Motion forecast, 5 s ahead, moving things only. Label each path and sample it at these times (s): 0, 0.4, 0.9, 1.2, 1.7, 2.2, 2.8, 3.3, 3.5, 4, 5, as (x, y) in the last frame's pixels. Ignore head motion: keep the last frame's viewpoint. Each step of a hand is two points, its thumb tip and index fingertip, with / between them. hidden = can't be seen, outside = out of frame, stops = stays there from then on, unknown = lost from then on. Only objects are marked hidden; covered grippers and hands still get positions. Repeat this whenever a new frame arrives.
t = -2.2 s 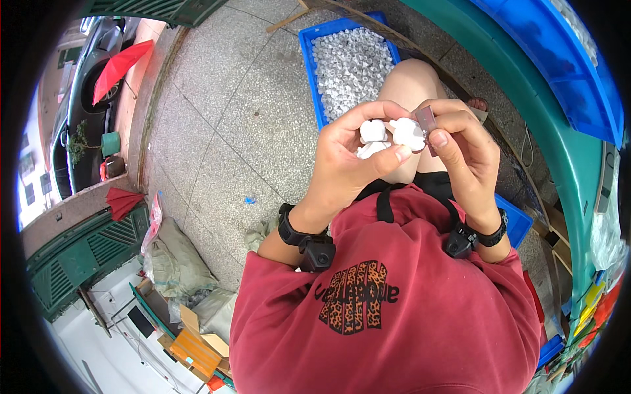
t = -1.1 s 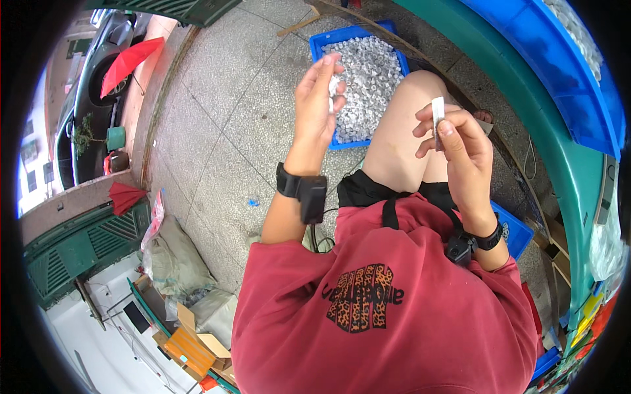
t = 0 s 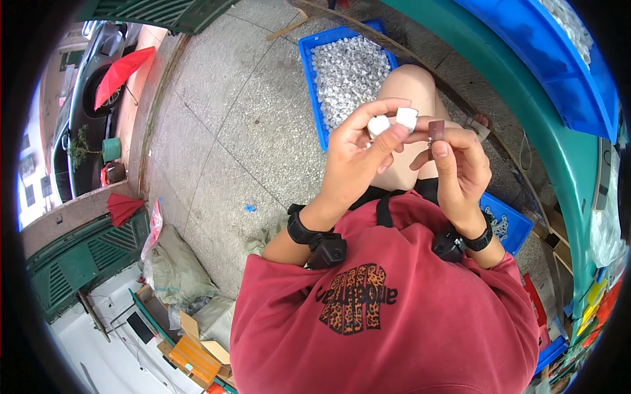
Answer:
small metal blade: (436, 132) (434, 124) (434, 122) (442, 120) (448, 149) (437, 118) (429, 117) (420, 109) (440, 96) (411, 104) (438, 125)
white plastic part: (406, 118) (415, 137) (417, 135) (417, 131) (416, 124) (413, 131) (409, 131) (401, 126) (352, 69) hidden hidden
white plastic part: (379, 126) (382, 138) (384, 137) (384, 132) (387, 136) (377, 142) (372, 143) (366, 141) (374, 133) (387, 117) (421, 141)
white plastic part: hidden (369, 158) (370, 156) (371, 151) hidden hidden hidden hidden hidden (371, 142) (373, 158)
left hand: (403, 128)/(402, 106) (415, 153)/(413, 122) (415, 152)/(413, 119) (415, 148)/(414, 116) (414, 135)/(420, 109) (410, 148)/(412, 112) (407, 148)/(407, 112) (401, 141)/(400, 107) (359, 86)/(352, 65) (383, 98)/(389, 76) (414, 151)/(416, 124)
right hand: (437, 144)/(430, 135) (438, 139)/(430, 131) (437, 135)/(430, 131) (444, 133)/(435, 127) (440, 153)/(443, 144) (440, 132)/(433, 131) (433, 132)/(428, 130) (426, 126)/(416, 123) (445, 111)/(430, 112) (419, 118)/(409, 117) (446, 138)/(435, 138)

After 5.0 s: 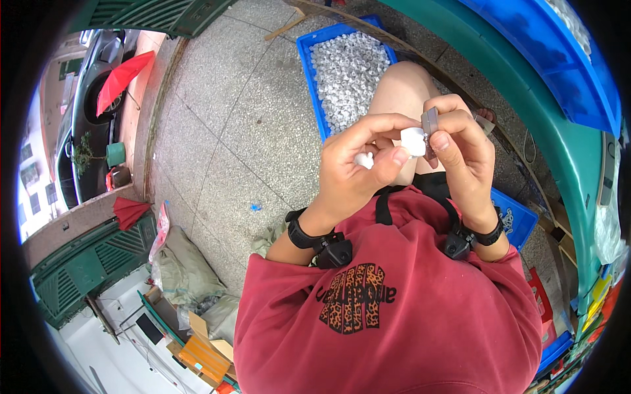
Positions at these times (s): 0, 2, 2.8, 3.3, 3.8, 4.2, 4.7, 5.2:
small metal blade: (430, 123) (420, 118) (426, 123) (400, 119) (411, 120) (408, 116) (418, 103) (447, 110)
white plastic part: (413, 141) (401, 134) (383, 123) (378, 125) (369, 113) hidden hidden hidden
white plastic part: (364, 160) (354, 156) (343, 148) (337, 149) (333, 139) (320, 99) (392, 121) (409, 132)
left hand: (406, 151)/(408, 123) (404, 153)/(399, 117) (387, 138)/(381, 109) (384, 145)/(377, 108) (375, 127)/(367, 98) (297, 60)/(312, 58) (377, 98)/(401, 75) (410, 146)/(407, 106)
right hand: (438, 136)/(427, 136) (424, 133)/(422, 130) (427, 137)/(420, 133) (406, 134)/(401, 127) (419, 133)/(410, 129) (418, 130)/(407, 131) (429, 114)/(417, 123) (453, 123)/(440, 123)

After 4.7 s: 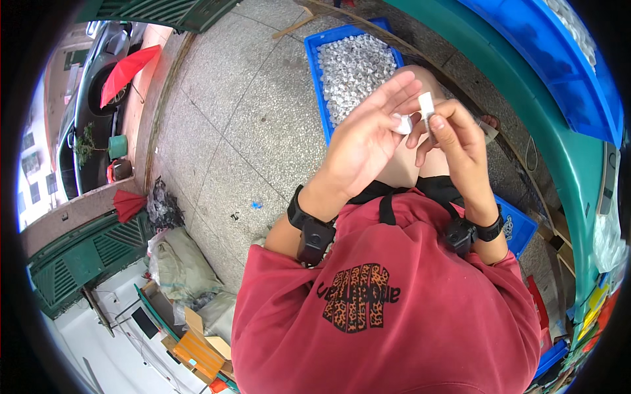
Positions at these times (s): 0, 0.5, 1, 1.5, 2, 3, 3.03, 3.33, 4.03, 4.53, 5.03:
small metal blade: (427, 107) (456, 116) (435, 127) (432, 130) (450, 142) (424, 130) (424, 130) (422, 135) (429, 124) (438, 127) (441, 117)
white plastic part: (401, 124) (417, 135) (421, 144) (419, 144) (411, 134) (406, 141) (406, 141) (403, 139) (404, 120) stops
left hand: (388, 100)/(411, 79) (418, 149)/(417, 110) (419, 164)/(419, 125) (417, 164)/(416, 126) (406, 146)/(405, 121) (407, 165)/(393, 130) (407, 165)/(393, 130) (404, 161)/(390, 126) (401, 144)/(387, 102) (405, 145)/(389, 101) (404, 140)/(384, 101)
right hand: (438, 118)/(425, 127) (461, 128)/(449, 128) (440, 141)/(435, 142) (438, 142)/(432, 139) (450, 152)/(443, 145) (426, 145)/(424, 142) (426, 146)/(424, 142) (426, 147)/(424, 143) (435, 136)/(439, 132) (436, 143)/(440, 137) (440, 133)/(451, 129)

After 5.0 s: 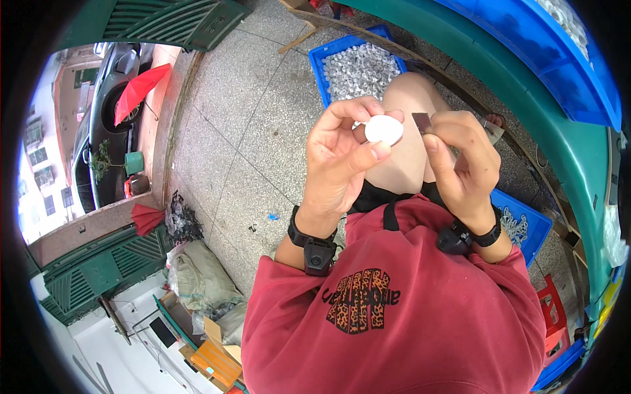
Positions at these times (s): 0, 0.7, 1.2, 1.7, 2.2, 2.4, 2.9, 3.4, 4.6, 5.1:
small metal blade: (422, 123) (413, 134) (411, 137) (409, 141) (408, 138) (408, 139) (398, 147) (427, 110) (484, 128) (495, 124)
white plastic part: (384, 130) (401, 144) (399, 142) (398, 144) (398, 148) (398, 150) (391, 154) (352, 90) hidden hidden
handful of white plastic parts: hidden hidden hidden hidden hidden hidden hidden hidden outside (499, 16)
left hand: (386, 149)/(365, 115) (379, 121)/(395, 126) (376, 120)/(395, 126) (377, 124)/(392, 128) (380, 129)/(392, 133) (381, 129)/(393, 135) (381, 130)/(391, 135) (343, 85)/(343, 80) outside unknown
right hand: (423, 139)/(433, 134) (418, 144)/(420, 138) (418, 145)/(420, 136) (413, 145)/(424, 138) (415, 147)/(419, 139) (416, 147)/(419, 138) (414, 155)/(412, 150) (436, 125)/(435, 130) (490, 139)/(485, 145) (500, 137)/(494, 141)

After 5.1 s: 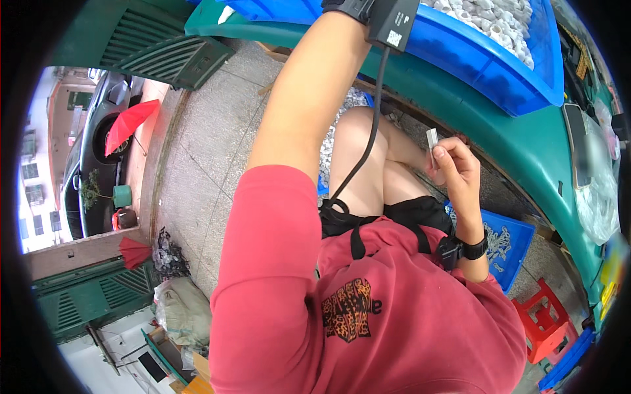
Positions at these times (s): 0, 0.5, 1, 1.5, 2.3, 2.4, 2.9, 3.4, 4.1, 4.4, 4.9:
small metal blade: (432, 140) (429, 148) (403, 133) (392, 152) (383, 155) (384, 155) (390, 157) (383, 162) (382, 152) (382, 152) (390, 140)
white plastic part: hidden hidden (380, 144) (372, 160) (373, 169) (373, 169) (375, 169) (369, 159) (368, 166) (368, 166) (355, 152)
handful of white plastic parts: (428, 41) (399, 107) (359, 186) (350, 181) (346, 183) (346, 183) (346, 183) (346, 191) (342, 185) (339, 185) (335, 181)
left hand: outside outside (374, 144)/(390, 130) (369, 169)/(372, 156) (371, 180)/(374, 160) (371, 180)/(375, 161) (373, 179)/(373, 157) (355, 149)/(378, 145) (366, 179)/(370, 151) (366, 180)/(368, 154) (348, 162)/(353, 143)
right hand: (438, 150)/(433, 155) (436, 157)/(432, 162) (411, 146)/(400, 147) (393, 162)/(388, 162) (386, 164)/(384, 164) (386, 165)/(384, 164) (392, 165)/(386, 164) (382, 168)/(383, 161) (389, 163)/(385, 164) (386, 164)/(384, 166) (390, 156)/(385, 158)

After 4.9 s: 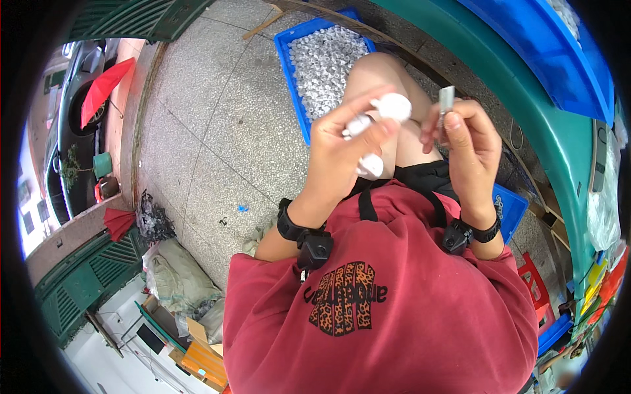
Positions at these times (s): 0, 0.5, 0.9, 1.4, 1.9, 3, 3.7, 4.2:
small metal blade: (446, 101) (389, 118) (422, 110) (461, 112) (434, 120) (439, 143) (447, 129) (446, 126)
white plastic part: hidden hidden (407, 118) (406, 121) (413, 133) (419, 127) (427, 143) (426, 141)
handful of white plastic parts: (363, 143) (363, 125) (386, 154) (384, 157) (385, 166) (384, 171) (387, 157) (387, 158)
left hand: (385, 120)/(389, 96) (340, 75)/(364, 73) (389, 103)/(408, 112) (395, 121)/(412, 110) (397, 129)/(418, 116) (400, 124)/(418, 122) (422, 157)/(423, 128) (421, 155)/(422, 126)
right hand: (444, 122)/(436, 123) (400, 132)/(392, 132) (429, 125)/(418, 126) (458, 127)/(445, 128) (439, 136)/(433, 133) (435, 151)/(442, 140) (448, 142)/(443, 140) (442, 139)/(442, 134)

